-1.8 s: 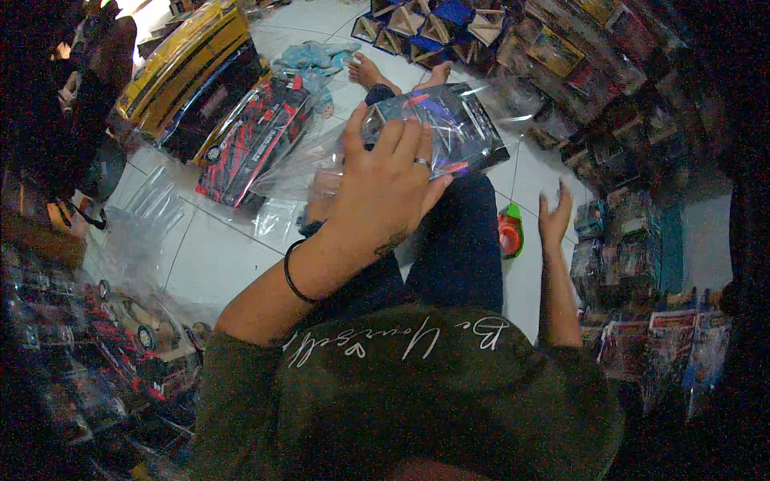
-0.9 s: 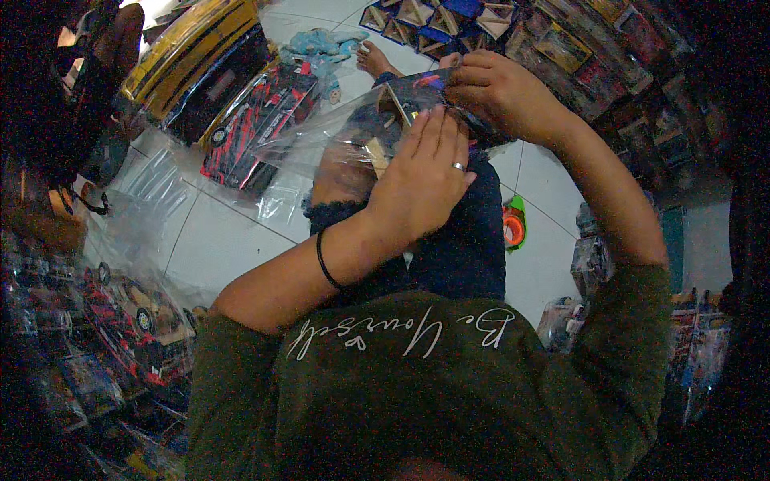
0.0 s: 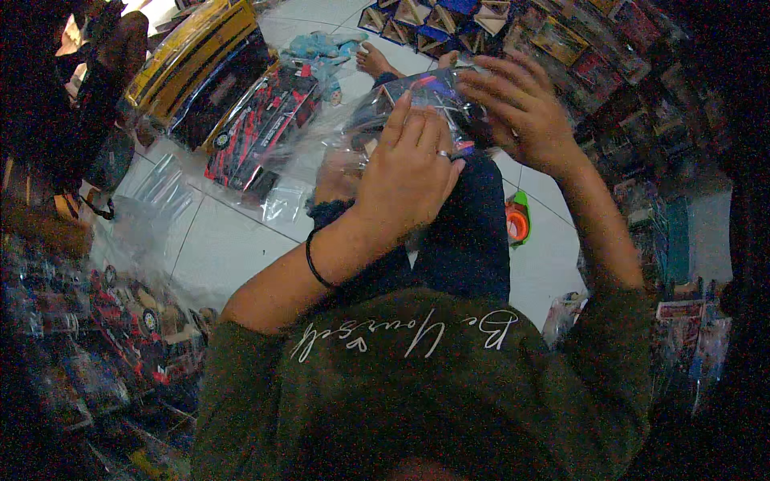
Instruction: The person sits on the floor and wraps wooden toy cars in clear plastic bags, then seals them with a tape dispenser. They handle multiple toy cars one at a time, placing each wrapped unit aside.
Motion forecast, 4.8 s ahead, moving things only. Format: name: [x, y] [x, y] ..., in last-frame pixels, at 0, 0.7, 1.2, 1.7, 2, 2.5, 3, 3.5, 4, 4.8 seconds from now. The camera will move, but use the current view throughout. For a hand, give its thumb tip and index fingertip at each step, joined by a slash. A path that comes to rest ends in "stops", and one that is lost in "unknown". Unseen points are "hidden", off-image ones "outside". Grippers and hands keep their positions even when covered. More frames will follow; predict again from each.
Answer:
dark wooden toy bus in clear plastic bag: [427, 106] [438, 111] [426, 108] [409, 113] [441, 110] [426, 123] [436, 124] [399, 159] [330, 121] [406, 129]
green and orange tape dispenser: [517, 219] [608, 86] [409, 33] [526, 179] [501, 246] [543, 233] [543, 236] hidden hidden hidden
left hand: [455, 162]/[441, 119] [452, 167]/[444, 119] [451, 163]/[439, 136] [451, 167]/[441, 133] [449, 162]/[454, 110] [425, 239]/[455, 225] [372, 135]/[365, 129] outside/[362, 19] outside/[283, 27] [258, 76]/[244, 107]
right hand: [500, 113]/[485, 87] [623, 109]/[622, 94] [412, 8]/[441, 12] [551, 219]/[555, 159] [510, 279]/[525, 228] [549, 242]/[557, 236] [399, 219]/[448, 146] [480, 210]/[483, 193] [447, 228]/[444, 203] [547, 102]/[534, 100]

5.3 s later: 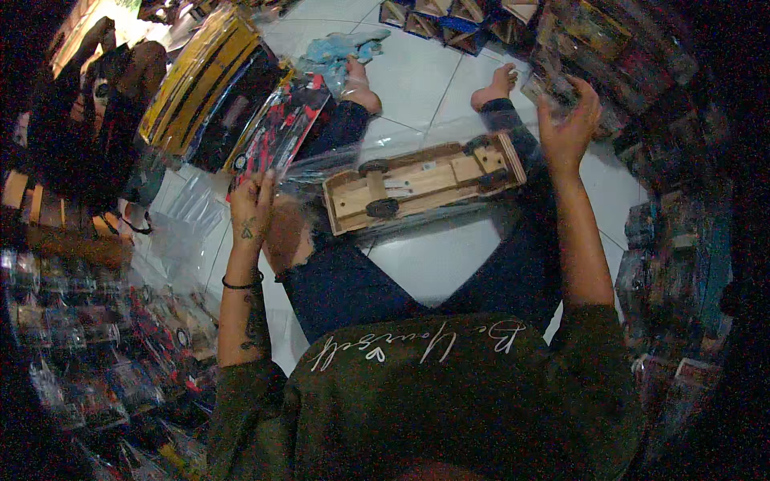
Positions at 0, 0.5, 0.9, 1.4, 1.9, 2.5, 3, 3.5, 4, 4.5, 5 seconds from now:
dark wooden toy bus in clear plastic bag: [421, 183] [421, 200] [415, 206] [425, 189] [436, 174] [417, 183] [438, 174] [417, 180] [423, 184] [428, 184] [433, 173]
left hand: [270, 170]/[265, 192] [433, 171]/[427, 156] [425, 176]/[426, 171] [406, 176]/[404, 141] [416, 154]/[415, 150] [420, 149]/[415, 159] [424, 164]/[422, 160] [356, 185]/[361, 174] [418, 169]/[414, 157] [431, 175]/[426, 158] [422, 166]/[420, 163]
right hand: [539, 90]/[571, 74] [462, 165]/[469, 158] [456, 170]/[451, 160] [436, 166]/[438, 159] [506, 129]/[500, 95] [438, 161]/[437, 146] [521, 144]/[519, 135] [440, 169]/[439, 161] [440, 165]/[437, 156] [440, 172]/[434, 163] [527, 131]/[524, 109]

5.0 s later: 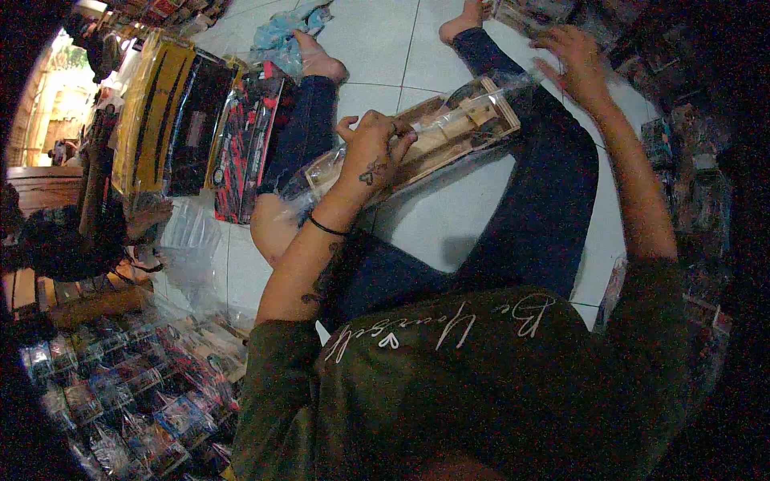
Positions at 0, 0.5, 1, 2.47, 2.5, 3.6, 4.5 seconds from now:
dark wooden toy bus in clear plastic bag: [423, 142] [400, 157] [415, 159] [421, 145] [423, 139] [423, 140] [425, 132]
green and orange tape dispenser: hidden hidden hidden [606, 132] [609, 107] [393, 113] [588, 155]
left hand: [409, 139]/[406, 134] [299, 203]/[290, 194] [407, 141]/[400, 139] [413, 149]/[411, 149] [412, 149]/[408, 150] [426, 137]/[416, 139] [411, 140]/[403, 141]
right hand: [522, 75]/[513, 50] [424, 140]/[431, 133] [424, 139]/[421, 130] [606, 127]/[616, 118] [612, 114]/[621, 101] [407, 94]/[425, 71] [588, 157]/[603, 155]

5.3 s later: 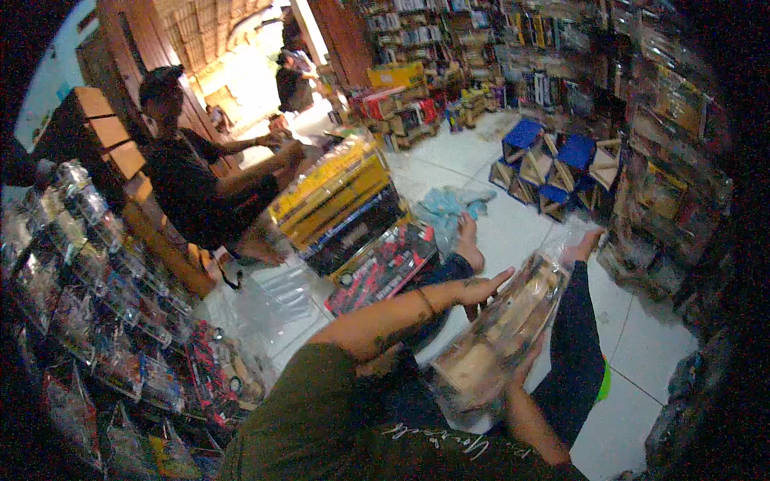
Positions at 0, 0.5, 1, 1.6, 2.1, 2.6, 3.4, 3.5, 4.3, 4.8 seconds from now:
dark wooden toy bus in clear plastic bag: [505, 334] [521, 365] [510, 393] [510, 390] [510, 391] [509, 392] [516, 404] [509, 393] [516, 374] [527, 356]
green and orange tape dispenser: [604, 381] [604, 381] [604, 381] [604, 381] [604, 381] [604, 381] [604, 381] [604, 381] [604, 381] [600, 362]
left hand: [504, 272]/[499, 299] [477, 343]/[499, 347] [488, 347]/[489, 296] [505, 323]/[503, 280] [537, 309]/[535, 297] [515, 327]/[504, 271] [491, 431]/[536, 389] [491, 434]/[535, 407] [492, 416]/[530, 379] [506, 370]/[535, 338]
right hand: [539, 331]/[530, 319] [572, 309]/[548, 301] [571, 233]/[569, 225] [543, 341]/[563, 273] [518, 328]/[514, 308] [538, 292]/[527, 295] [527, 306]/[517, 303] [526, 305]/[515, 304] [510, 442]/[508, 418] [596, 362]/[617, 357]

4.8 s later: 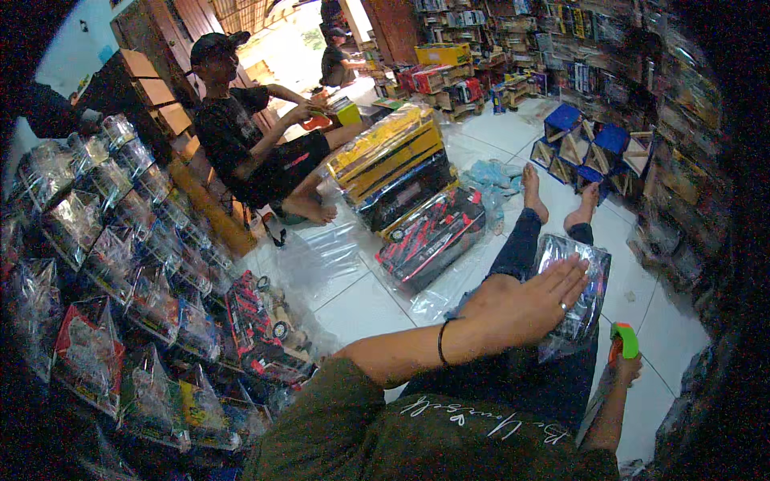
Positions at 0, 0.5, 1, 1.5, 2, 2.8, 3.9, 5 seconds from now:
dark wooden toy bus in clear plastic bag: [573, 295] [571, 294] [567, 313] [563, 301] [565, 296] [561, 310] [523, 284] [572, 276]
green and orange tape dispenser: [623, 343] [667, 299] [528, 256] [597, 270] [651, 320] [613, 351] stops
left hand: [555, 308]/[580, 277] [554, 327]/[576, 292] [555, 326]/[570, 292] [548, 343]/[569, 315] [543, 340]/[568, 307] [507, 328]/[530, 271] [533, 236]/[537, 252] [555, 344]/[594, 255]
right hand: [620, 341]/[639, 340] [671, 309]/[674, 302] [539, 267]/[536, 239] [625, 303]/[610, 271] [669, 350]/[670, 316] [631, 340]/[639, 332] [590, 235]/[558, 228] [580, 252]/[572, 210]

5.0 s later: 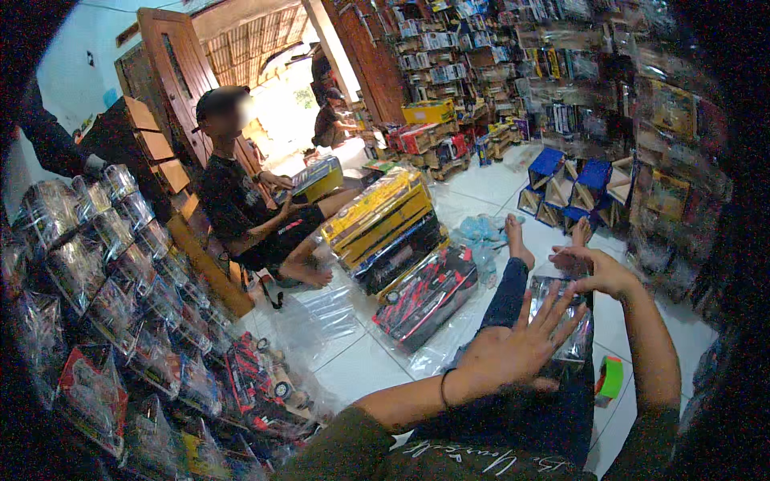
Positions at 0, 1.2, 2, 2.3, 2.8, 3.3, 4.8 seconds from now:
dark wooden toy bus in clear plastic bag: [559, 319] [554, 334] [562, 352] [560, 351] [552, 339] [550, 340] [504, 348]
green and orange tape dispenser: [609, 378] [605, 364] [516, 319] [518, 317] [636, 350] [613, 370] [619, 361]
left hand: [550, 383]/[578, 297] [547, 362]/[561, 328] [548, 373]/[560, 340] [545, 371]/[559, 338] [539, 378]/[554, 350] [513, 330]/[519, 314] [424, 362]/[460, 361]
right hand: [566, 295]/[555, 257] [597, 374]/[617, 357] [528, 311]/[513, 291] [545, 315]/[526, 300] [647, 369]/[630, 344] [616, 355]/[635, 340] [531, 330]/[526, 311]

